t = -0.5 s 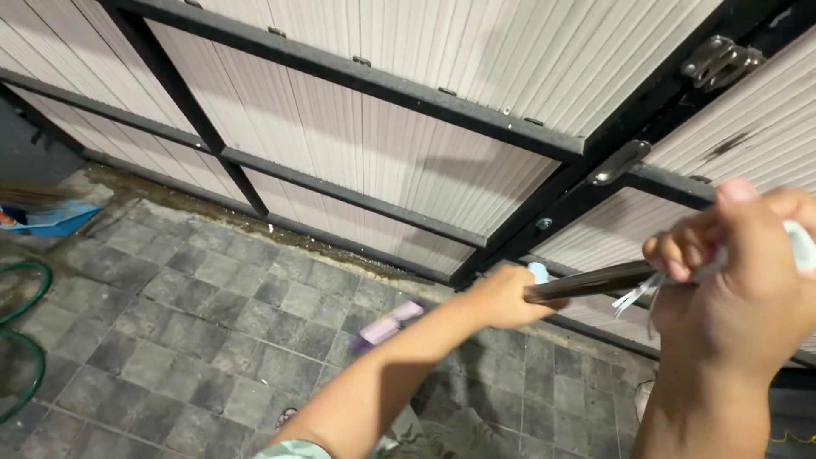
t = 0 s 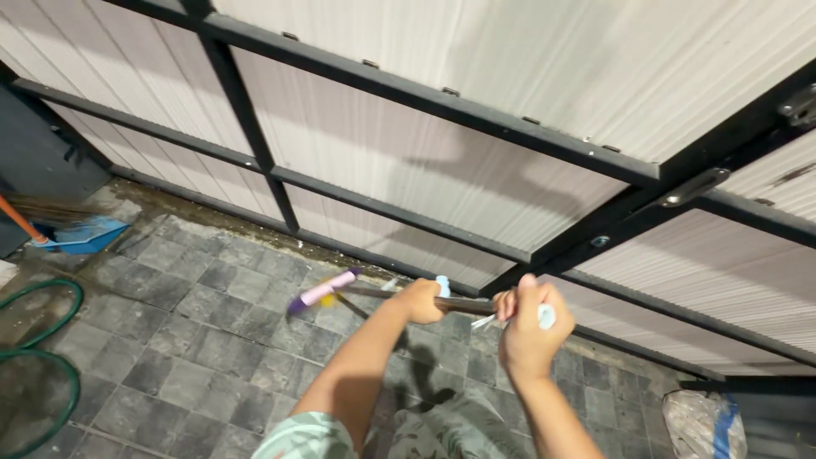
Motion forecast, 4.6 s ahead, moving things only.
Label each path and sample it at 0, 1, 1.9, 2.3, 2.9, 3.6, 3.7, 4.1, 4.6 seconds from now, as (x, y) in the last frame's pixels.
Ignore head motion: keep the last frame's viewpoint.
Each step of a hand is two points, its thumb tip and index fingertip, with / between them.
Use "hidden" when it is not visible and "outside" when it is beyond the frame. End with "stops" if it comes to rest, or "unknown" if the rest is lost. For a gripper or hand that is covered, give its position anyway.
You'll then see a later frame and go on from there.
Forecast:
metal-handled floor brush with purple head: (456, 305) (135, 449) hidden hidden hidden hidden hidden hidden hidden
pale blue handle end cap: (442, 286) outside hidden hidden hidden hidden hidden hidden hidden
left hand: (450, 312)/(443, 307) outside unknown
right hand: (529, 276)/(530, 311) outside/(103, 457) unknown

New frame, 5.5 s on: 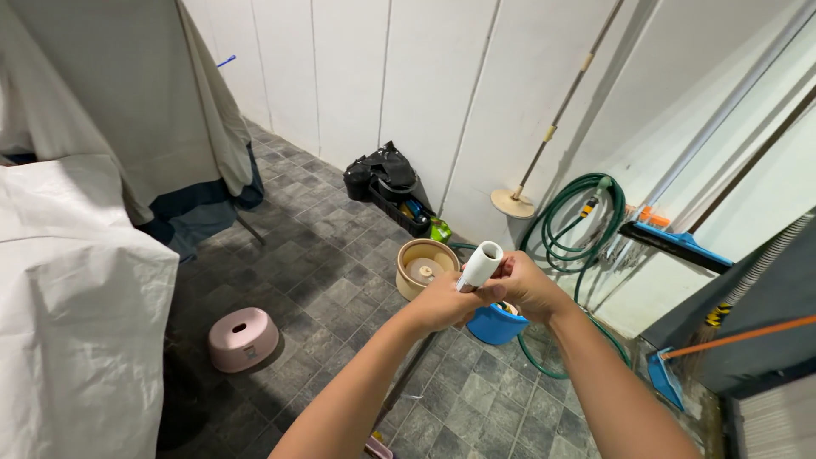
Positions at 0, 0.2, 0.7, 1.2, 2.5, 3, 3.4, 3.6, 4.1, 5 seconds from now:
metal-handled floor brush with purple head: (421, 351) (437, 337) (462, 275) (462, 256) (451, 307) (502, 294) (482, 208) (471, 171) (549, 39) (798, 79)
pale blue handle end cap: hidden hidden hidden hidden (551, 277) (541, 199) (537, 163) (534, 146) outside outside
left hand: (502, 290)/(485, 302) (515, 282)/(499, 298) (522, 234)/(508, 252) (517, 218)/(504, 237) (529, 371)/(496, 369) (553, 337)/(517, 341) (511, 221)/(508, 229) (484, 171)/(483, 180) (570, 25)/(562, 44) outside
right hand: (477, 288)/(468, 273) (490, 274)/(483, 269) (508, 233)/(497, 228) (502, 217)/(497, 230) (529, 269)/(541, 272) (554, 243)/(562, 265) (511, 171)/(525, 178) (501, 65)/(492, 107) (553, 92)/(546, 116) (797, 51)/(796, 64)

